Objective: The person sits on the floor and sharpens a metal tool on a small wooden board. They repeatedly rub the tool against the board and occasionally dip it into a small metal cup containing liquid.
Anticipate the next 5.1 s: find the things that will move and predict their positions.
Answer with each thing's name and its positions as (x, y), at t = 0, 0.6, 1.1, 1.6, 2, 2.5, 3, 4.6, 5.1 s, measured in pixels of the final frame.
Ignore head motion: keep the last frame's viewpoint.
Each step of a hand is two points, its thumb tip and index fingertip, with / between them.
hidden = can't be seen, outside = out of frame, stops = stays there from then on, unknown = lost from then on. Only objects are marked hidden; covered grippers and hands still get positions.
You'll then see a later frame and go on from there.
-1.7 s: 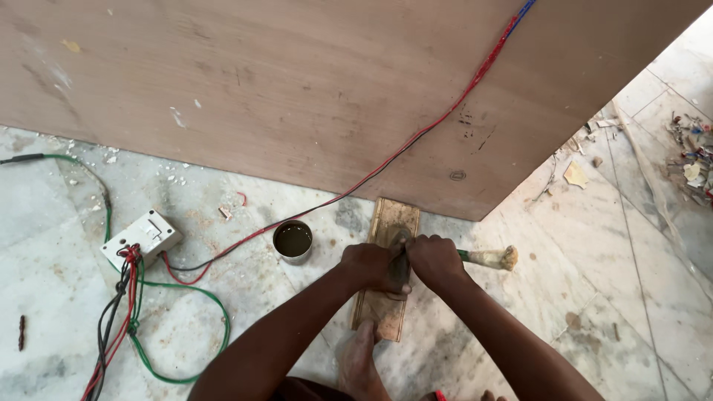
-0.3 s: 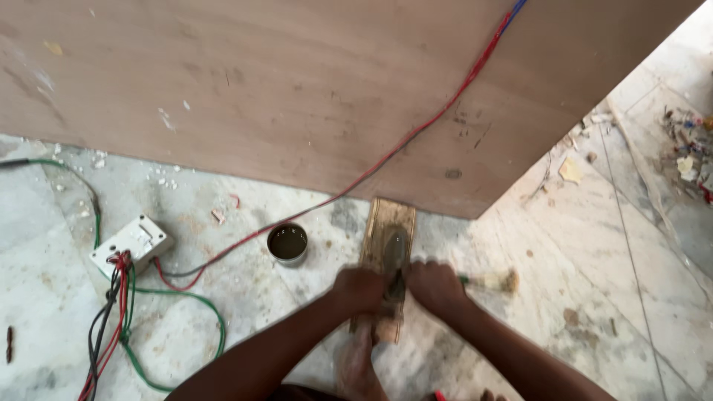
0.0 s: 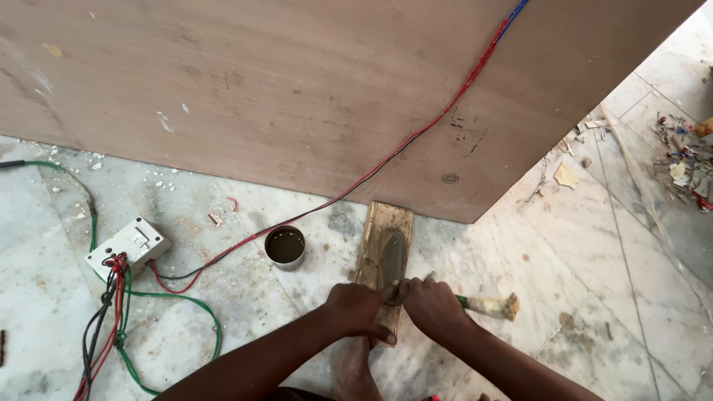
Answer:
metal chisel with green neck and pale handle: (455, 300) (449, 269) (454, 296) (454, 269) (451, 264) (453, 273) (452, 299) (489, 278) (480, 299)
left hand: (389, 334)/(388, 282) (392, 318)/(379, 284) (390, 329)/(388, 279) (393, 315)/(386, 273) (393, 311)/(391, 256) (393, 324)/(386, 281) (383, 333)/(378, 292) (433, 264)/(422, 241) (426, 294)/(417, 284)
right hand: (414, 290)/(414, 282) (413, 276)/(415, 274) (412, 293)/(412, 282) (415, 276)/(416, 269) (413, 269)/(414, 262) (415, 280)/(415, 273) (410, 293)/(410, 285) (460, 255)/(461, 250) unknown

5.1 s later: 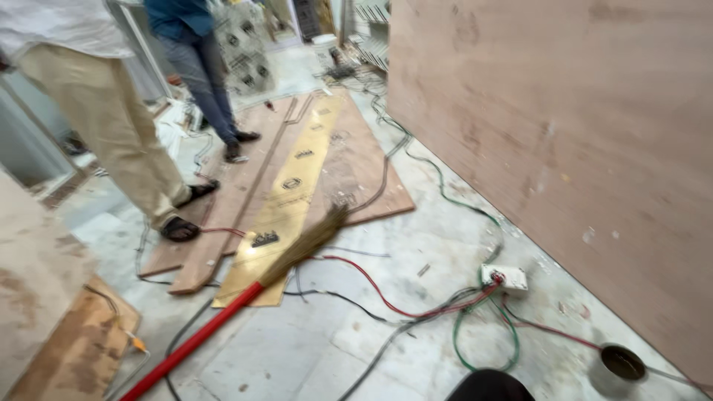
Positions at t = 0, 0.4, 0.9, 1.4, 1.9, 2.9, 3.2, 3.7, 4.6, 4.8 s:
metal chisel with green neck and pale handle: outside outside outside outside (565, 386) (501, 293) (553, 343) (572, 386) (558, 373) (551, 373)
left hand: (586, 395)/(579, 388) (502, 327)/(499, 319) (612, 376)/(615, 366) (606, 359)/(602, 337) (462, 264)/(453, 251) (445, 234)/(443, 228) (488, 281)/(488, 273) (507, 347)/(511, 330) (549, 332)/(551, 340) (542, 325)/(544, 334)

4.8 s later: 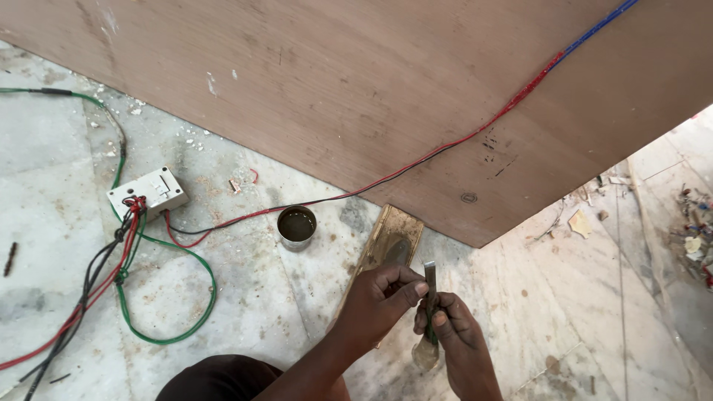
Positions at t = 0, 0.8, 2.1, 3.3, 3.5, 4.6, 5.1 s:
metal chisel with green neck and pale handle: (430, 317) (411, 328) (417, 322) (403, 321) (407, 321) (410, 328) (413, 335)
left hand: (423, 288)/(424, 295) (424, 290)/(410, 306) (400, 268)/(404, 271) (404, 268)/(391, 239) (394, 261)/(391, 239) (374, 250)/(389, 239) (367, 245)/(380, 234)
right hand: (437, 310)/(423, 304) (420, 316)/(415, 308) (424, 317)/(415, 312) (411, 318)/(403, 314) (411, 318)/(403, 315) (422, 325)/(405, 319) (420, 329)/(408, 325)

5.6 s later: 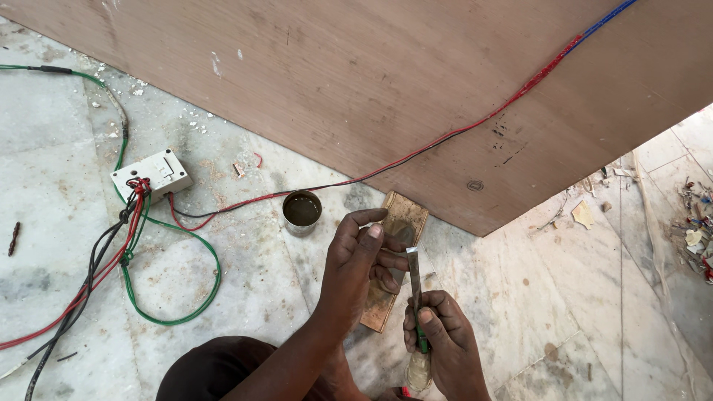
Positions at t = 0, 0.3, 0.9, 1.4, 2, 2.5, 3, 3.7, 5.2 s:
metal chisel with green neck and pale handle: (419, 316) (418, 313) (434, 248) (357, 198) (411, 239) (452, 284) (448, 286) (456, 291) (354, 201)
left hand: (375, 227)/(386, 215) (377, 226)/(387, 214) (410, 261)/(401, 250) (431, 269)/(419, 263) (435, 287)/(426, 273) (438, 305)/(438, 271) (432, 307)/(435, 277) (435, 300)/(436, 272) (450, 288)/(443, 276)
right hand: (425, 309)/(414, 304) (424, 307)/(417, 300) (426, 255)/(428, 239) (337, 206)/(336, 203) (403, 243)/(402, 228) (451, 291)/(444, 274) (448, 298)/(439, 275) (450, 294)/(443, 265) (337, 205)/(336, 206)

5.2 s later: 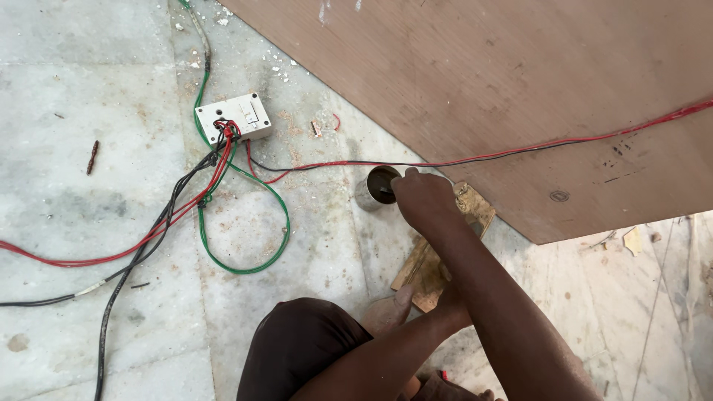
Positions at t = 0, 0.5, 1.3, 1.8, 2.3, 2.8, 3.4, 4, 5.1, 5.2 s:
metal chisel with green neck and pale handle: (427, 192) (504, 263) (511, 298) (508, 306) (524, 308) (508, 319) (504, 318) (514, 278) stops
left hand: (499, 296)/(489, 281) (488, 299)/(488, 282) (488, 309)/(493, 285) (487, 305)/(492, 283) (486, 308)/(489, 279) (508, 294)/(502, 294) (508, 302)/(499, 300) (440, 210)/(436, 201) (434, 270)/(451, 257) (436, 271)/(448, 261)
right hand: (409, 193)/(404, 193) (497, 268)/(493, 247) (513, 308)/(505, 282) (509, 314)/(498, 281) (515, 317)/(510, 283) (517, 308)/(499, 303) (512, 305)/(492, 308) (500, 273)/(474, 252) (487, 268)/(469, 251) (484, 267)/(471, 255)

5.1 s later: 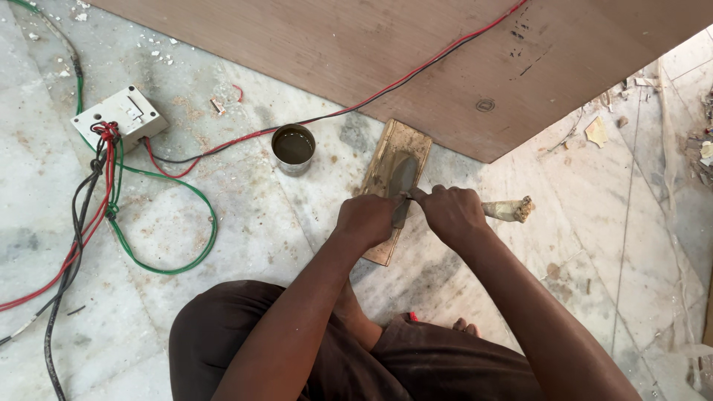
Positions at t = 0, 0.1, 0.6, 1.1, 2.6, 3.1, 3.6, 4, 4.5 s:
metal chisel with green neck and pale handle: (465, 205) (465, 205) (465, 209) (464, 206) (460, 200) (459, 212) (460, 222) (460, 202) (460, 204)
left hand: (382, 220)/(400, 202) (385, 220)/(398, 207) (388, 206)/(393, 196) (388, 213)/(402, 197) (383, 213)/(400, 189) (379, 220)/(385, 209) (377, 225)/(390, 203) (392, 220)/(389, 204) (392, 244)/(390, 201)
right hand: (435, 204)/(416, 191) (433, 203)/(420, 194) (433, 204)/(415, 196) (431, 206)/(411, 193) (421, 199)/(412, 185) (424, 214)/(410, 194) (421, 213)/(413, 196) (423, 204)/(411, 184) (420, 213)/(410, 195)

